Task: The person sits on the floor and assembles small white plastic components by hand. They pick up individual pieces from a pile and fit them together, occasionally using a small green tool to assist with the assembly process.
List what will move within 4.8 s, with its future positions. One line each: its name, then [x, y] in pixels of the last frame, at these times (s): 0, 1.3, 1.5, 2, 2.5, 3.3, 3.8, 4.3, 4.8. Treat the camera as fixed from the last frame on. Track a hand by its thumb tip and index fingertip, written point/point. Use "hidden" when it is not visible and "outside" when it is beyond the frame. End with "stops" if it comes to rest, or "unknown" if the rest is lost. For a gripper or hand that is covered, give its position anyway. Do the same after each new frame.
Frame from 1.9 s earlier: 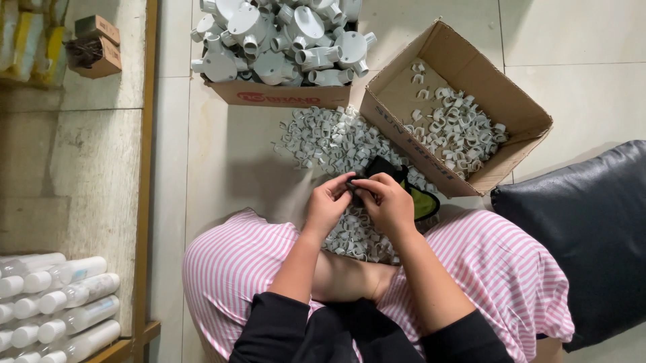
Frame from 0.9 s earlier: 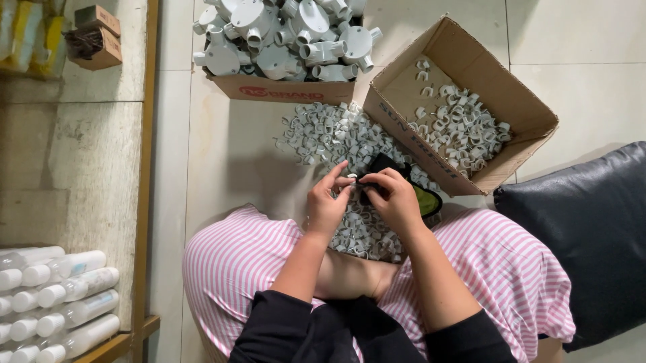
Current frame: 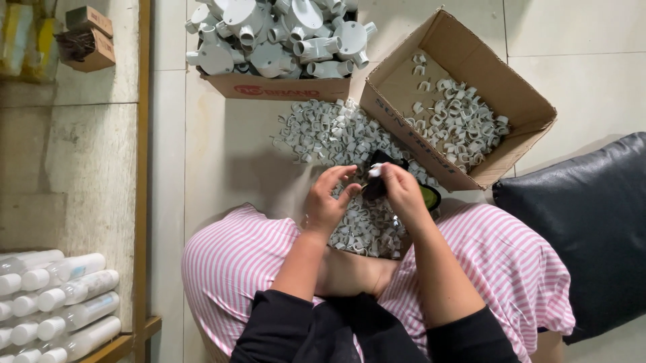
black and green cloth: [394, 182] [414, 194] [414, 194] [412, 194] [409, 193] [411, 201] [412, 201] [414, 180] [404, 177]
small white plastic clip: hidden hidden hidden hidden [356, 179] [352, 192] [350, 183] [448, 142] hidden
left hand: [361, 184]/[355, 168] [355, 186]/[352, 181] [357, 190]/[359, 207] [357, 191]/[356, 209] [346, 178]/[348, 198] [346, 178]/[349, 197] [339, 176]/[346, 185] [335, 181]/[334, 184] [340, 195]/[338, 191]
right hand: [383, 166]/[370, 177] [357, 182]/[361, 183] [357, 181]/[373, 188] [358, 182]/[373, 198] [377, 174]/[362, 169] [356, 190]/[352, 181] [365, 181]/[365, 184] [459, 149]/[438, 151] [425, 155]/[419, 151]

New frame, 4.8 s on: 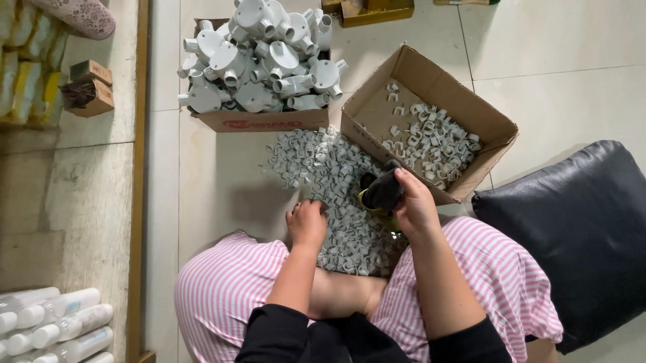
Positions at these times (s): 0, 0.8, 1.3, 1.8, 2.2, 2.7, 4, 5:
black and green cloth: [382, 194] [392, 208] [391, 207] [392, 210] [394, 211] [396, 211] [393, 210] [367, 196]
left hand: [325, 215]/[323, 211] [341, 202]/[344, 201] [337, 202]/[338, 212] [332, 198]/[339, 209] [340, 219]/[339, 227] [348, 219]/[344, 232] [335, 198]/[340, 202] [332, 203]/[331, 197]
right hand: [399, 172]/[394, 169] [344, 197]/[340, 189] [343, 209]/[342, 198] [337, 209]/[337, 193] [341, 204]/[336, 199] [346, 196]/[352, 227] [339, 201]/[342, 193] [370, 181]/[365, 172]

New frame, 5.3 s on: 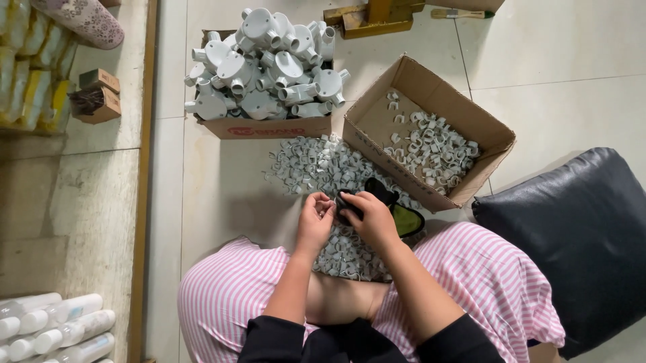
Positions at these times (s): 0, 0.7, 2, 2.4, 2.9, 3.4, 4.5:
black and green cloth: [396, 213] [396, 215] [371, 209] [392, 214] [391, 193] [370, 203] [393, 218]
small white plastic clip: [332, 203] hidden [342, 203] [351, 199] hidden hidden hidden
left hand: [333, 206]/[326, 201] [334, 205]/[341, 217] [340, 206]/[339, 217] [351, 214]/[347, 211] [339, 230]/[334, 222] [335, 208]/[336, 203] [333, 202]/[344, 193]
right hand: [344, 211]/[341, 195] [344, 204]/[347, 205] [361, 196]/[356, 191] [348, 205]/[346, 200] [413, 169]/[405, 174] [367, 193]/[368, 178] [342, 218]/[335, 209]

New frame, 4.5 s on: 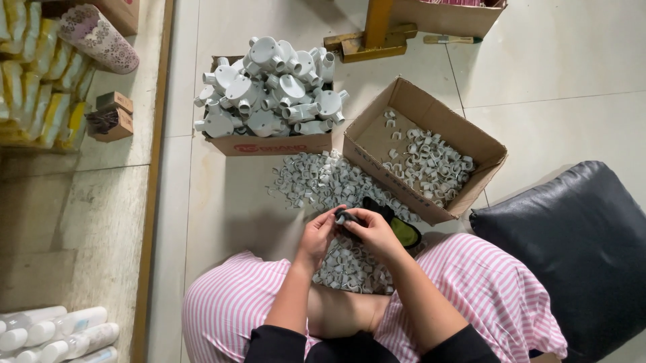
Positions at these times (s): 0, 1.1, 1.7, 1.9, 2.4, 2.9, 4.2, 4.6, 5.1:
black and green cloth: [392, 227] [388, 228] [390, 228] [390, 234] [401, 226] [373, 258] [363, 250] [370, 253] [370, 246]
small white plastic clip: [340, 218] [336, 216] [345, 229] [347, 240] hidden hidden hidden hidden hidden
small white plastic clip: hidden hidden hidden hidden hidden [338, 244] [332, 230] [335, 232] [338, 235]
left hand: [334, 213]/[344, 205] [337, 217]/[335, 212] [345, 237]/[344, 221] [347, 247]/[345, 233] [343, 272]/[327, 247] [338, 247]/[337, 244] [335, 234]/[331, 232] [339, 240]/[342, 238] [330, 235]/[334, 235]
right hand: [342, 227]/[335, 219] [339, 220]/[336, 216] [348, 223]/[346, 219] [353, 230]/[349, 229] [427, 206]/[413, 205] [374, 227]/[371, 216] [357, 225]/[351, 218] [345, 237]/[343, 231] [377, 215]/[370, 214]

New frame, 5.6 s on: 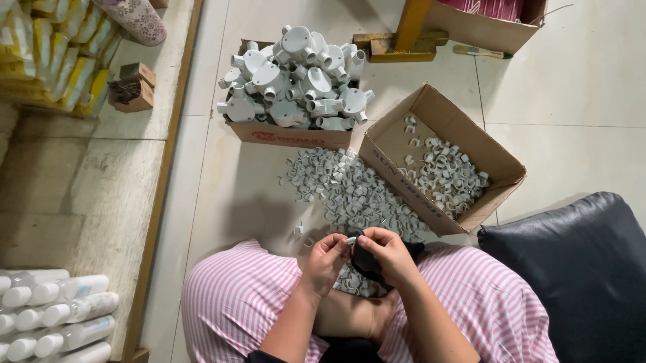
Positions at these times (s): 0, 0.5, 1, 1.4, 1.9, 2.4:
black and green cloth: [373, 259] [397, 259] [384, 242] [378, 246] [373, 254] [372, 252]
small white plastic clip: [351, 240] [402, 194] hidden hidden hidden hidden
left hand: [345, 238]/[348, 240] [398, 204]/[398, 202] [305, 243]/[293, 227] [313, 223]/[314, 217] [322, 225]/[327, 222] [337, 224]/[332, 216]
right hand: [356, 240]/[353, 242] [369, 222]/[365, 227] [403, 207]/[398, 215] [390, 210]/[385, 217] [370, 225]/[366, 229] [367, 225]/[362, 226]

